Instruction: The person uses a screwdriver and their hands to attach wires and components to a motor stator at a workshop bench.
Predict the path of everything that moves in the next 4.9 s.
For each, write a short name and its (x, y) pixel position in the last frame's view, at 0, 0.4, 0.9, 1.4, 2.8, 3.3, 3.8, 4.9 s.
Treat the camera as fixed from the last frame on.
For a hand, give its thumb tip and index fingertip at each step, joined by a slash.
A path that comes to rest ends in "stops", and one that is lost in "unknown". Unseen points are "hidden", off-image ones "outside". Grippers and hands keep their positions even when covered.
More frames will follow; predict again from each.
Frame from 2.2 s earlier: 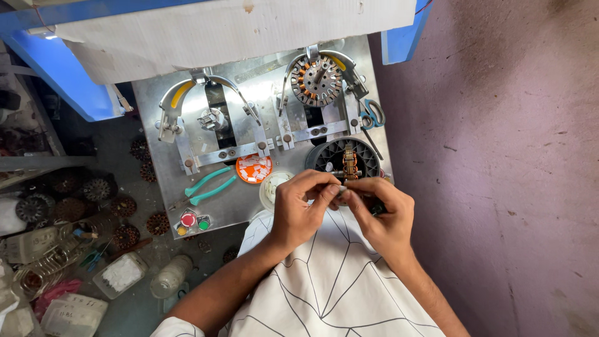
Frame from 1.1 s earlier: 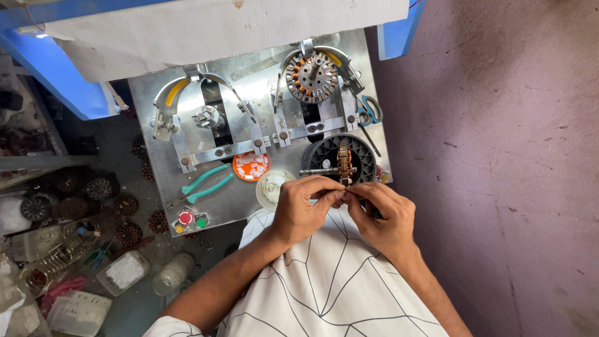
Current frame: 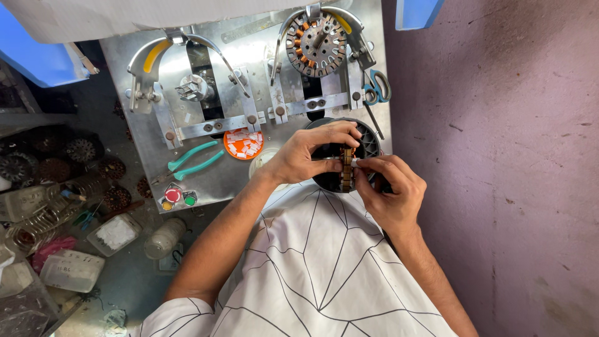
copper-wound motor stator with shaft: (347, 168) (348, 169) (345, 169) (339, 161) (358, 165) (363, 119) stops
green-handled screwdriver: hidden hidden (381, 163) (415, 150) (410, 143) (467, 167) (400, 143) hidden
left hand: (342, 171)/(355, 145) (343, 165)/(356, 146) (342, 169)/(357, 143) (350, 196)/(357, 117) (345, 152)/(359, 134) (296, 148)/(293, 142) (296, 144)/(296, 138) (338, 137)/(342, 129)
right hand: (359, 169)/(362, 162) (357, 171)/(358, 163) (356, 163)/(359, 157) (409, 145)/(424, 124) (384, 143)/(424, 129) (434, 149)/(478, 164) (374, 141)/(386, 113) (355, 142)/(351, 135)

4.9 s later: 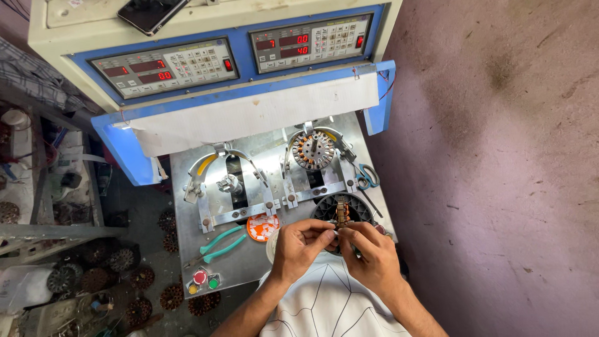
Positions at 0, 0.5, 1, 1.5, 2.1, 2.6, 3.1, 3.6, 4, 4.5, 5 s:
copper-wound motor stator with shaft: (343, 216) (343, 216) (343, 216) (343, 216) (343, 216) (343, 239) (340, 240) (338, 244) (340, 246) (340, 239) (344, 231)
green-handled screwdriver: hidden (365, 250) (372, 261) (375, 272) (377, 266) (368, 269) (373, 256) (379, 243) (377, 241) (407, 247) (387, 254)
small white insulation piece: (335, 231) (337, 235) (344, 245) (347, 249) (349, 250) (348, 245) (345, 244) hidden hidden hidden hidden
left hand: (331, 234)/(334, 228) (332, 235)/(333, 233) (344, 254)/(346, 250) (341, 250)/(345, 244) (343, 252)/(346, 243) (333, 248)/(347, 227) (335, 244)/(345, 227) (337, 250)/(347, 228) (335, 246)/(348, 228) (347, 270)/(350, 210) (334, 236)/(347, 205)
right hand: (344, 237)/(340, 231) (343, 240)/(345, 233) (351, 246)/(350, 239) (351, 256)/(355, 249) (349, 255)/(353, 244) (350, 251)/(353, 246) (346, 254)/(347, 245) (350, 250)/(352, 242) (349, 251)/(355, 239) (406, 240)/(422, 237) (367, 246)/(405, 245)

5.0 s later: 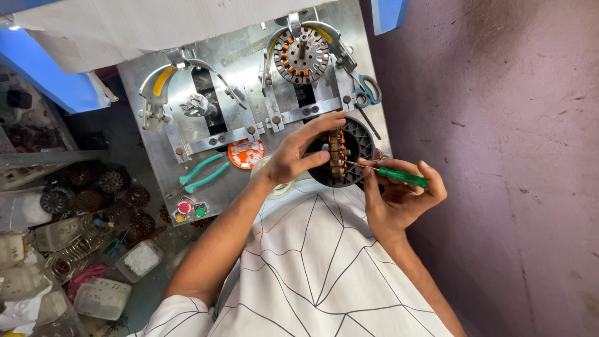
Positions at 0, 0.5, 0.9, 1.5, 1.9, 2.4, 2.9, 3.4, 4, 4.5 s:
copper-wound motor stator with shaft: (337, 155) (342, 164) (344, 158) (346, 127) (350, 137) stops
green-handled screwdriver: (393, 174) (377, 165) (398, 147) (378, 128) (459, 142) (434, 147) (371, 165) (380, 185) (393, 177) hidden
small white insulation piece: hidden hidden hidden hidden hidden hidden (336, 158) (345, 162) (356, 164) (358, 165)
left hand: (330, 159)/(344, 121) (336, 166)/(349, 139) (337, 158)/(351, 136) (334, 136)/(342, 116) (282, 176)/(290, 165) (293, 172)/(287, 169) (330, 161)/(329, 141) (339, 166)/(342, 160) (350, 166)/(353, 160) (352, 169)/(354, 165)
right hand: (370, 167)/(415, 163) (359, 164)/(386, 150) (373, 150)/(414, 126) (365, 137)/(394, 104) (435, 138)/(487, 125) (411, 149)/(453, 118) (339, 163)/(344, 152) (350, 168)/(350, 160) (360, 164)/(367, 158) (364, 166)/(364, 161)

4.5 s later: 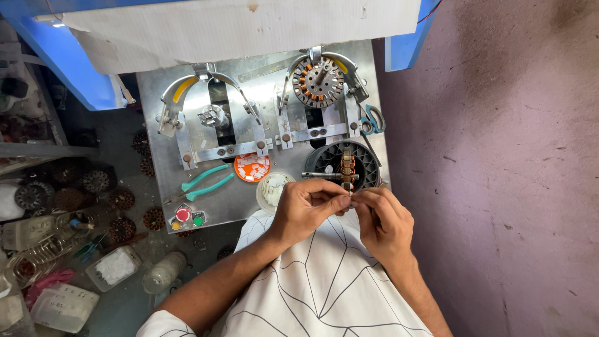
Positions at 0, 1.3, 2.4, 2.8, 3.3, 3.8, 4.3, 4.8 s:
copper-wound motor stator with shaft: (347, 171) (345, 191) (343, 195) (337, 187) (342, 183) (342, 188) (342, 188) (345, 177)
green-handled screwdriver: hidden (377, 207) (380, 183) (406, 178) (397, 204) (375, 195) (389, 166) (439, 202)
left hand: (345, 200)/(347, 195) (340, 194)/(350, 171) (337, 198)/(347, 175) (345, 220)/(350, 157) (344, 209)/(350, 162) (335, 190)/(348, 167) (338, 185)/(349, 167) (282, 189)/(282, 188)
right hand: (357, 197)/(358, 193) (358, 194)/(360, 186) (354, 190)/(355, 182) (407, 178)/(424, 159) (373, 198)/(415, 194) (358, 194)/(383, 185) (366, 175)/(392, 153) (410, 182)/(458, 197)

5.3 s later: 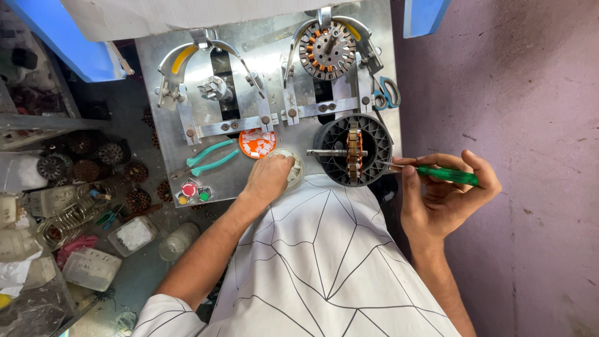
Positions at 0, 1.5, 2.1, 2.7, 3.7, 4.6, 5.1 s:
copper-wound motor stator with shaft: (354, 154) (354, 154) (354, 154) (354, 154) (355, 165) stops
green-handled screwdriver: (438, 173) (376, 199) (387, 192) hidden hidden (397, 171) (397, 153)
small white insulation piece: hidden (346, 177) (356, 183) (356, 184) (365, 171) hidden hidden
left hand: (285, 172)/(287, 169) (340, 178)/(340, 170) (349, 183)/(353, 179) (350, 187)/(352, 178) (344, 176)/(356, 152) (349, 169)/(361, 149) (347, 172)/(361, 143)
right hand: (409, 165)/(459, 160) (352, 183)/(354, 177) (354, 183)/(362, 177) (363, 184)/(366, 183) (367, 177)/(372, 170) (364, 175)/(366, 163) (364, 166)/(370, 154)

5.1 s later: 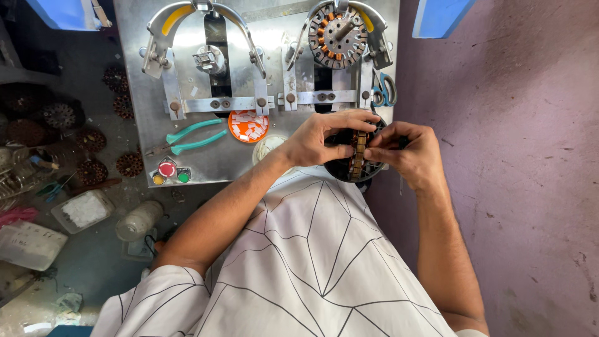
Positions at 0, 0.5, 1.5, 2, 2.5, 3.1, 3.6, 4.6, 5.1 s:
copper-wound motor stator with shaft: (358, 154) (359, 149) (365, 150) (368, 152) (382, 133) stops
green-handled screwdriver: (402, 145) (427, 168) (400, 158) (416, 138) (453, 163) (437, 161) (428, 164) (397, 177) (401, 175)
left hand: (354, 158)/(372, 130) (357, 183)/(377, 116) (353, 152)/(373, 129) (358, 148)/(375, 128) (288, 155)/(290, 150) (290, 154)/(291, 154) (292, 157)/(291, 151) (361, 154)/(364, 148) (366, 161)/(370, 156)
right hand: (368, 155)/(375, 143) (421, 162)/(442, 158) (384, 157)/(419, 149) (390, 142)/(431, 117) (426, 153)/(481, 148) (410, 156)/(459, 140) (422, 155)/(413, 146) (376, 160)/(382, 153) (372, 160)/(382, 155)

